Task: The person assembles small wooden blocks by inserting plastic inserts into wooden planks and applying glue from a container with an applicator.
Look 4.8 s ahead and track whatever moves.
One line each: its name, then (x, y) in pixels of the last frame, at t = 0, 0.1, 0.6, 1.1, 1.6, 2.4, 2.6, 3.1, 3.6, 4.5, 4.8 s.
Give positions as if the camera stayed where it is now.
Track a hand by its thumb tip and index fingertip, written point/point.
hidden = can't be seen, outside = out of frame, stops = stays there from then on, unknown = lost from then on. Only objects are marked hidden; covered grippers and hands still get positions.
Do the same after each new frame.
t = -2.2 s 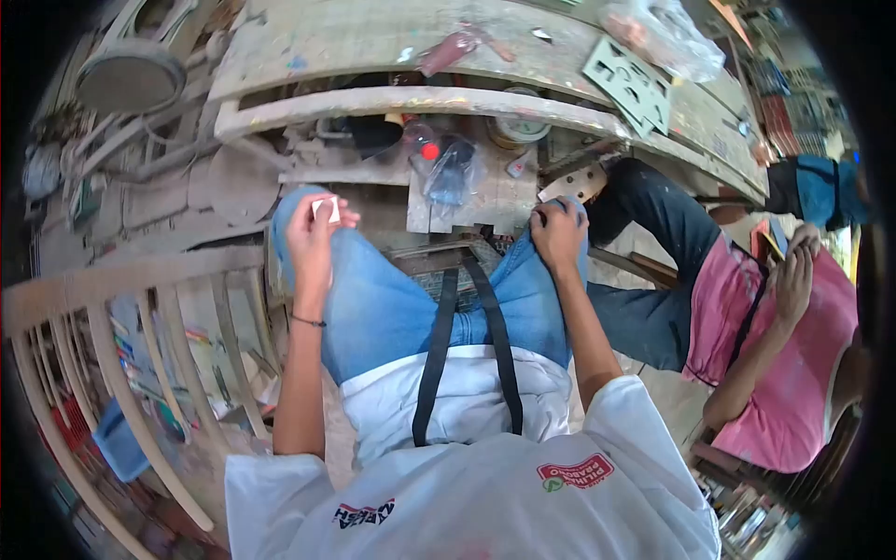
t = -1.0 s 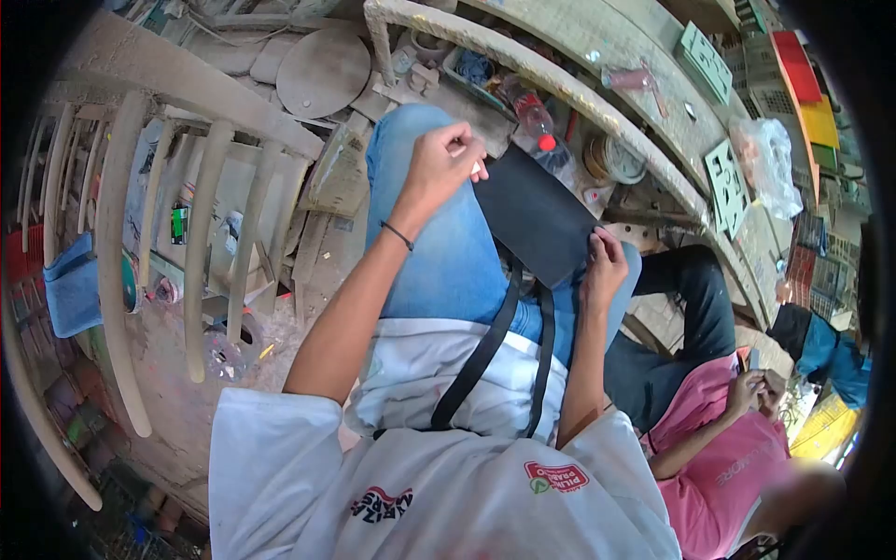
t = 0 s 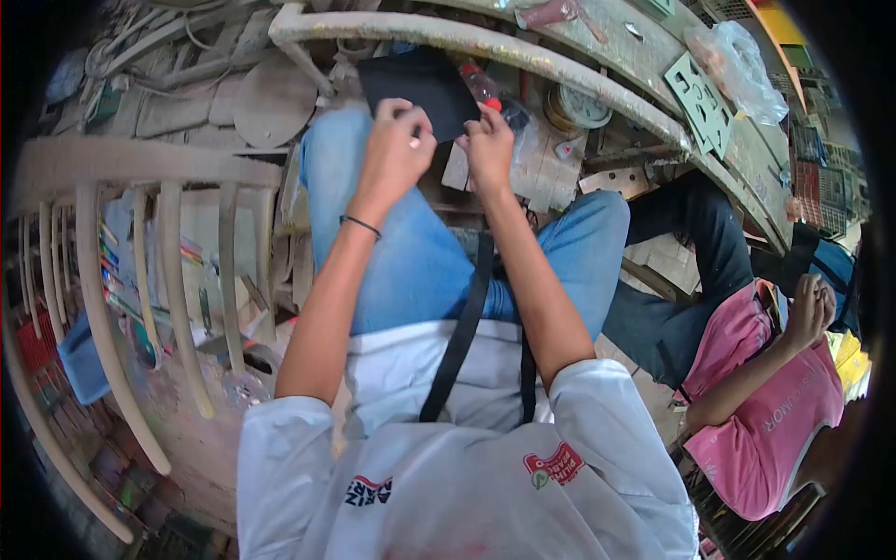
small pale wooden block: hidden hidden hidden hidden hidden (451, 218) (450, 229) (441, 233) stops
large black sandpaper sheet: (417, 92) (402, 87) (399, 85) (400, 68) (433, 76) (441, 78) stops
small folded sandpaper piece: hidden hidden hidden hidden (534, 123) (513, 232) (514, 248) (470, 238) hidden hidden hidden
left hand: (425, 128)/(424, 122) (428, 135)/(427, 132) (426, 124)/(421, 93) (427, 115)/(419, 85) (448, 98)/(451, 87) (435, 192)/(454, 196) (432, 202)/(451, 213) (432, 204)/(442, 215) (420, 208)/(436, 227) stops
right hand: (466, 120)/(470, 102) (458, 112)/(458, 96) (456, 74)/(452, 70) (510, 69)/(508, 60) (545, 138)/(548, 129) (534, 224)/(496, 220) (531, 238)/(499, 222) (485, 260)/(471, 230) (466, 260)/(447, 232) (463, 259)/(444, 228) (470, 251)/(448, 218)

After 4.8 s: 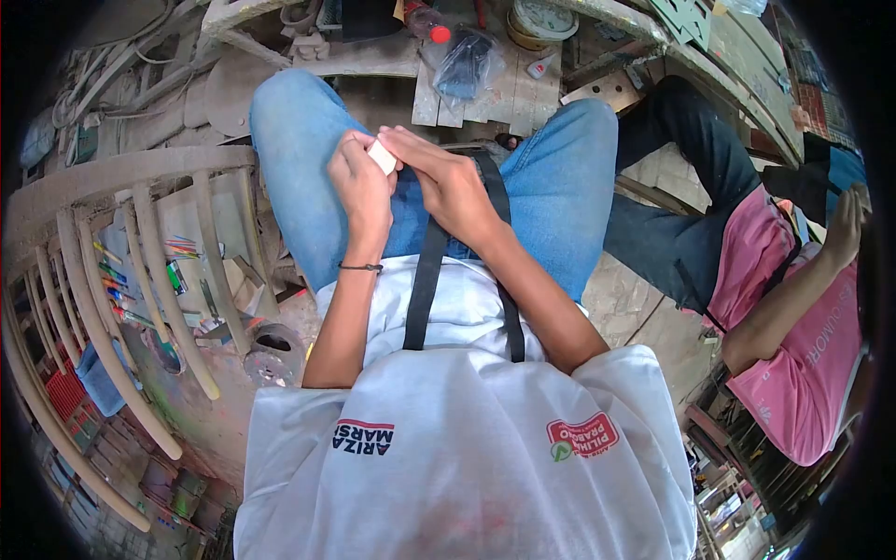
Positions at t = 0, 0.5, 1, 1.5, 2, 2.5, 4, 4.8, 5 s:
small pale wooden block: (381, 157) (375, 154) (366, 152) (375, 154) (371, 153) (376, 155) (408, 127) stops
small folded sandpaper piece: hidden hidden hidden hidden (414, 168) (429, 151) hidden hidden hidden
left hand: (357, 138)/(377, 151) (353, 137)/(372, 149) (338, 139)/(362, 146) (355, 137)/(377, 150) (346, 136)/(372, 145) (348, 132)/(371, 142) (412, 128)/(409, 111) (412, 131)/(412, 113) (406, 127)/(404, 111)
right hand: (420, 171)/(383, 138) (423, 182)/(389, 146) (422, 194)/(384, 159) (426, 183)/(390, 147) (420, 178)/(404, 152) (417, 183)/(425, 161) (450, 156)/(428, 114) (454, 155)/(441, 115) (456, 157)/(436, 114)

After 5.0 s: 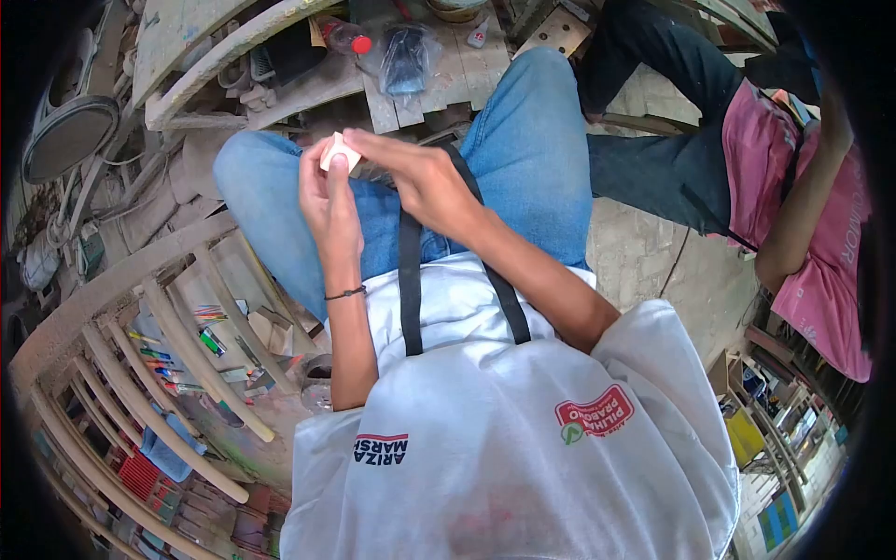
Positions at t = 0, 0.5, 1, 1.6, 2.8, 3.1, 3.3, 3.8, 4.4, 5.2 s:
small pale wooden block: (340, 154) (345, 151) (335, 157) (332, 158) (356, 159) (350, 166) (359, 164) (346, 168) (349, 164) (333, 157)
left hand: (336, 155)/(334, 139) (340, 152)/(341, 136) (327, 163)/(338, 142) (332, 154)/(343, 137) (361, 157)/(368, 148) (355, 158)/(363, 149) (363, 162)/(371, 153) (355, 159)/(360, 148) (356, 157)/(361, 144) (321, 156)/(343, 151)
right hand: (393, 164)/(354, 134) (396, 157)/(358, 129) (407, 138)/(375, 114) (390, 158)/(350, 135) (392, 154)/(358, 130) (393, 163)/(359, 139) (399, 158)/(365, 136) (391, 163)/(355, 137) (400, 160)/(363, 134) (402, 153)/(370, 130)

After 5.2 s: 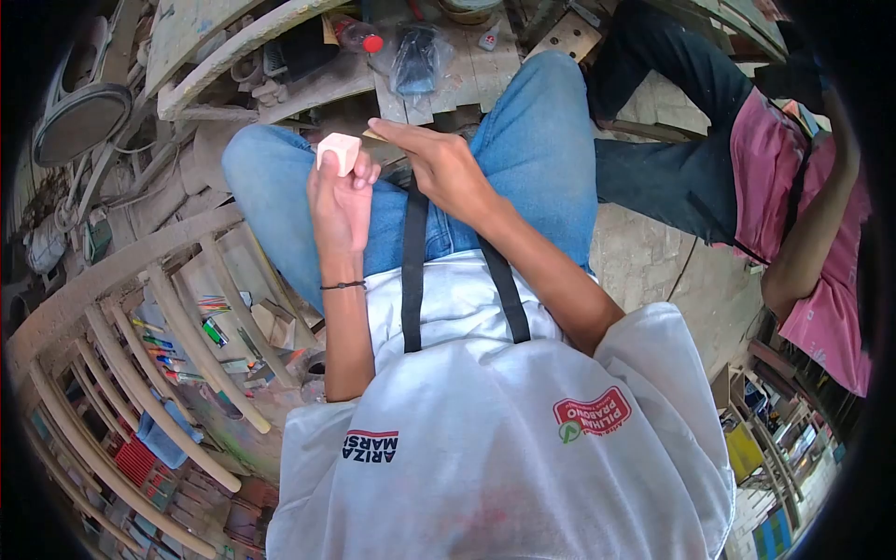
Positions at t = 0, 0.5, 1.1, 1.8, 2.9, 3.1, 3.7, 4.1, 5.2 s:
small pale wooden block: (339, 153) (338, 154) (340, 160) (333, 178) (335, 180) (334, 178) (339, 163) (350, 163) (355, 175)
small folded sandpaper piece: (381, 137) (381, 137) (382, 137) (382, 170) (367, 156) (360, 160) (397, 185) hidden hidden
left hand: (326, 151)/(349, 146) (321, 151)/(349, 140) (320, 160)/(351, 147) (299, 187)/(336, 142) (315, 174)/(335, 163) (321, 178)/(340, 156) (343, 160)/(351, 143) (359, 163)/(364, 150) (356, 164)/(367, 164)
right hand: (408, 151)/(376, 126) (391, 162)/(355, 134) (410, 150)/(376, 124) (377, 199)/(368, 158) (374, 195)/(347, 169) (369, 202)/(342, 177) (390, 179)/(356, 147) (405, 177)/(362, 148) (406, 168)/(360, 144)

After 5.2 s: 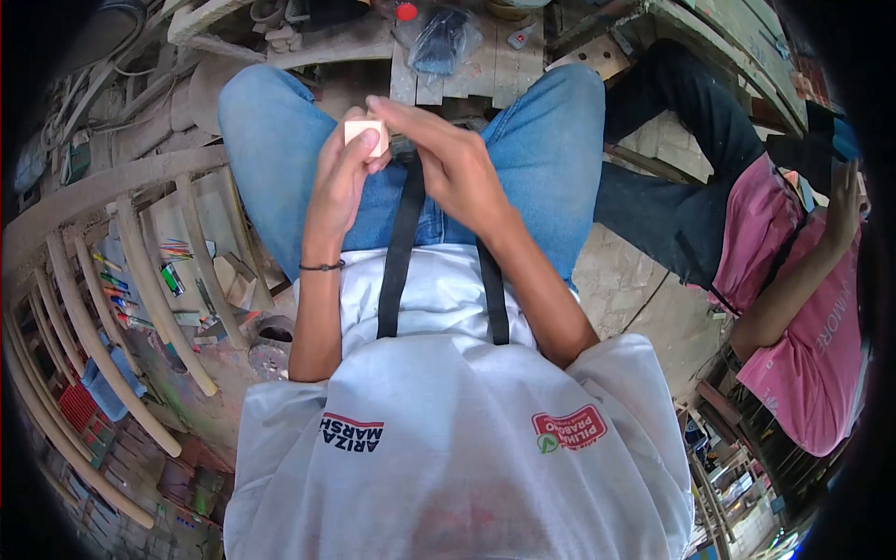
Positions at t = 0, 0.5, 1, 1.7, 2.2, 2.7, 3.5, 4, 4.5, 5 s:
small pale wooden block: (365, 137) (364, 123) (376, 130) (388, 140) (396, 138) (385, 136) (382, 126) (367, 134) (387, 125) (390, 106)
small folded sandpaper piece: hidden (395, 126) (396, 131) hidden hidden (430, 125) (432, 125) (434, 126) (535, 124) (672, 154)
left hand: (371, 126)/(381, 129) (372, 122)/(381, 120) (389, 125)/(395, 128) (398, 137)/(396, 137) (406, 140)/(395, 149) (397, 139)/(399, 139) (393, 134)/(394, 120) (356, 144)/(390, 121) (369, 125)/(383, 97) (377, 95)/(384, 78)
right hand: (420, 143)/(382, 105) (428, 145)/(384, 103) (428, 141)/(388, 104) (430, 146)/(387, 107) (438, 145)/(394, 102) (446, 131)/(420, 96) (424, 135)/(398, 103) (448, 127)/(427, 94) (555, 110)/(536, 66) (716, 158)/(690, 76)

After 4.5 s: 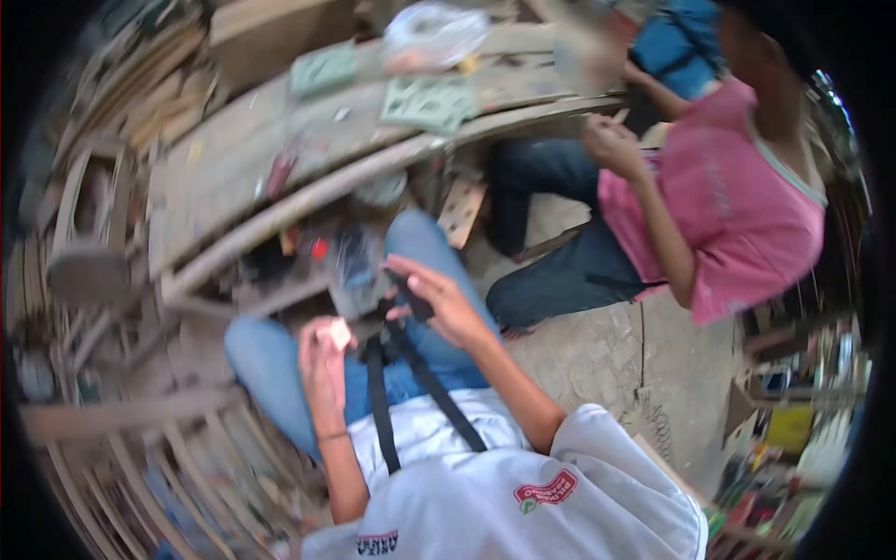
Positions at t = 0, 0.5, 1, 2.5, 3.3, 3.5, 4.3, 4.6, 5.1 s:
small pale wooden block: (335, 335) (332, 324) (339, 329) (334, 283) stops
small folded sandpaper piece: (409, 293) (464, 257) (422, 280) (360, 282) hidden hidden (356, 284) stops
left hand: (325, 338)/(326, 320) (321, 320)/(321, 309) (330, 327)/(328, 316) (337, 279)/(332, 272) stops
right hand: (411, 279)/(393, 259) (479, 238)/(447, 207) (420, 260)/(399, 244) (365, 283)/(347, 266) (366, 283)/(350, 269) (368, 286)/(350, 271) stops

